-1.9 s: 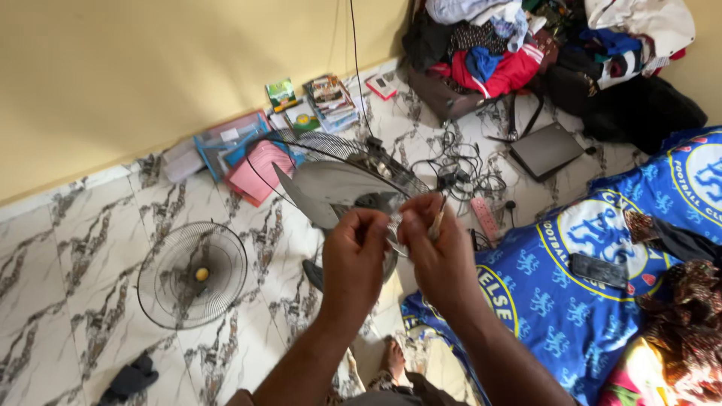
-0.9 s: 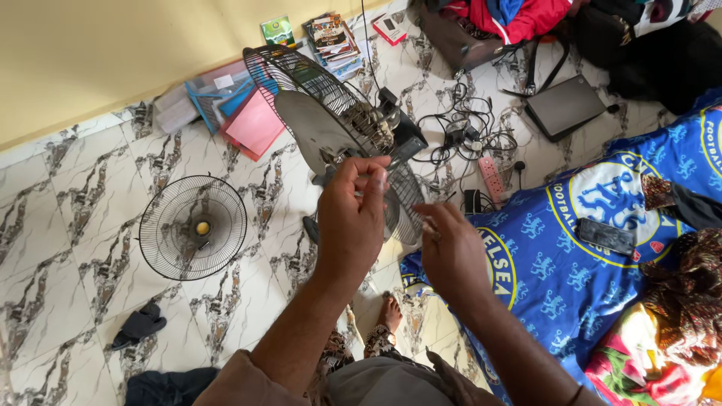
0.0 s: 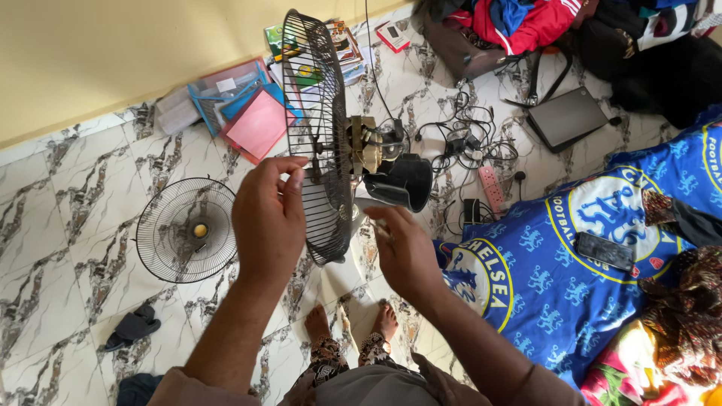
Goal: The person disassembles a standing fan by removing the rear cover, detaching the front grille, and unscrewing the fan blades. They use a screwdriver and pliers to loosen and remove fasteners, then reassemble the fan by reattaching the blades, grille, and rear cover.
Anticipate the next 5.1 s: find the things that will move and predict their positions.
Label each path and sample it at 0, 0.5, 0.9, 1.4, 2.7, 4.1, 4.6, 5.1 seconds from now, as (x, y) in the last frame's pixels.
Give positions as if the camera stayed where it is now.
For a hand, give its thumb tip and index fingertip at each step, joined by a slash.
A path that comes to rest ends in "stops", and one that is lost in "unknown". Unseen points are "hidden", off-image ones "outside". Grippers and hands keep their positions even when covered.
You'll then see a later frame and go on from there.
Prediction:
standing fan with grey blades: (336, 144) (330, 139) (318, 137) (304, 118) (333, 114) (357, 111) stops
black rear motor cover: (404, 183) (404, 183) (404, 183) (404, 183) (404, 183) (404, 183) (352, 201) (366, 221)
small screwdriver: (380, 229) (312, 253) (290, 251) hidden hidden (422, 233) (396, 224) (410, 230)
left hand: (299, 169)/(298, 168) (263, 138)/(257, 145) (247, 129)/(242, 133) (252, 131)/(245, 124) (267, 79)/(264, 80) (338, 241)/(340, 246) (330, 236)/(331, 240) (330, 231)/(334, 238)
right hand: (373, 233)/(362, 213) (313, 256)/(307, 209) (291, 256)/(288, 201) (356, 210)/(341, 208) (367, 164)/(364, 152) (411, 240)/(426, 227) (386, 232)/(393, 225) (403, 229)/(411, 233)

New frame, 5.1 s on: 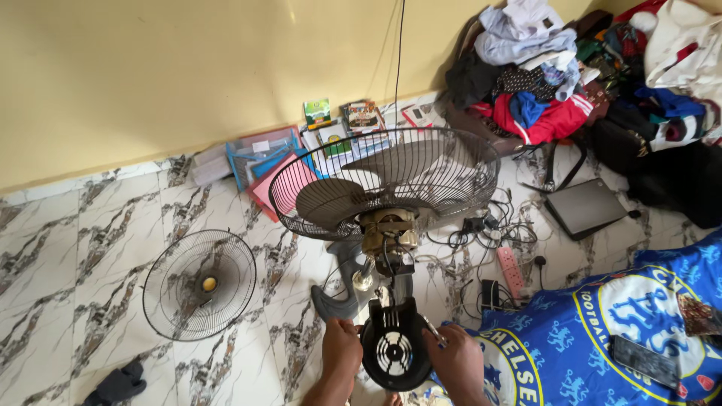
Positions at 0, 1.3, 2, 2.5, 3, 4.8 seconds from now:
black rear motor cover: (396, 344) (404, 341) (399, 293) (391, 250) (389, 236) (394, 246)
small screwdriver: (434, 333) (466, 289) (420, 332) (422, 281) (417, 270) (410, 272)
left hand: (348, 323)/(351, 330) (370, 261)/(368, 265) (372, 212)/(369, 219) (348, 223)/(346, 228) (354, 228)/(352, 235) unknown
right hand: (427, 332)/(436, 335) (451, 285)/(446, 294) (384, 340)/(438, 301) (383, 292)/(432, 265) (382, 271)/(426, 257) (377, 268)/(437, 253)

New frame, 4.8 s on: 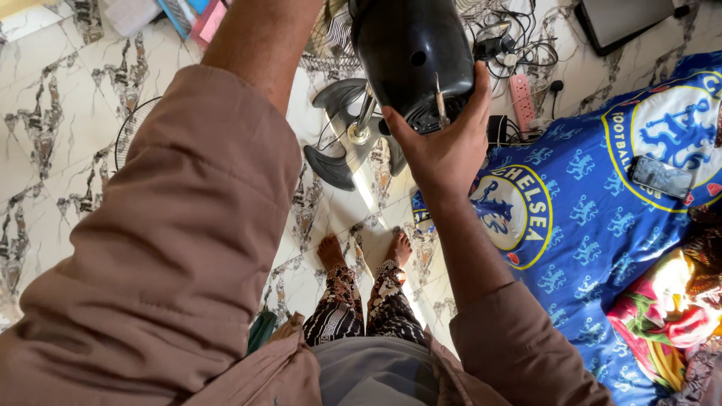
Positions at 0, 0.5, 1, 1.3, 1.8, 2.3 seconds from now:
black rear motor cover: (415, 54) (422, 60) (428, 66) (430, 77) (445, 78) (453, 103)
small screwdriver: (441, 106) (448, 110) (452, 135) (449, 136) (453, 138) (465, 157)
right hand: (390, 111)/(485, 64) (395, 109)/(490, 65) (400, 137)/(495, 85) (402, 145)/(495, 94) (410, 150)/(507, 95) (422, 152)/(519, 121)

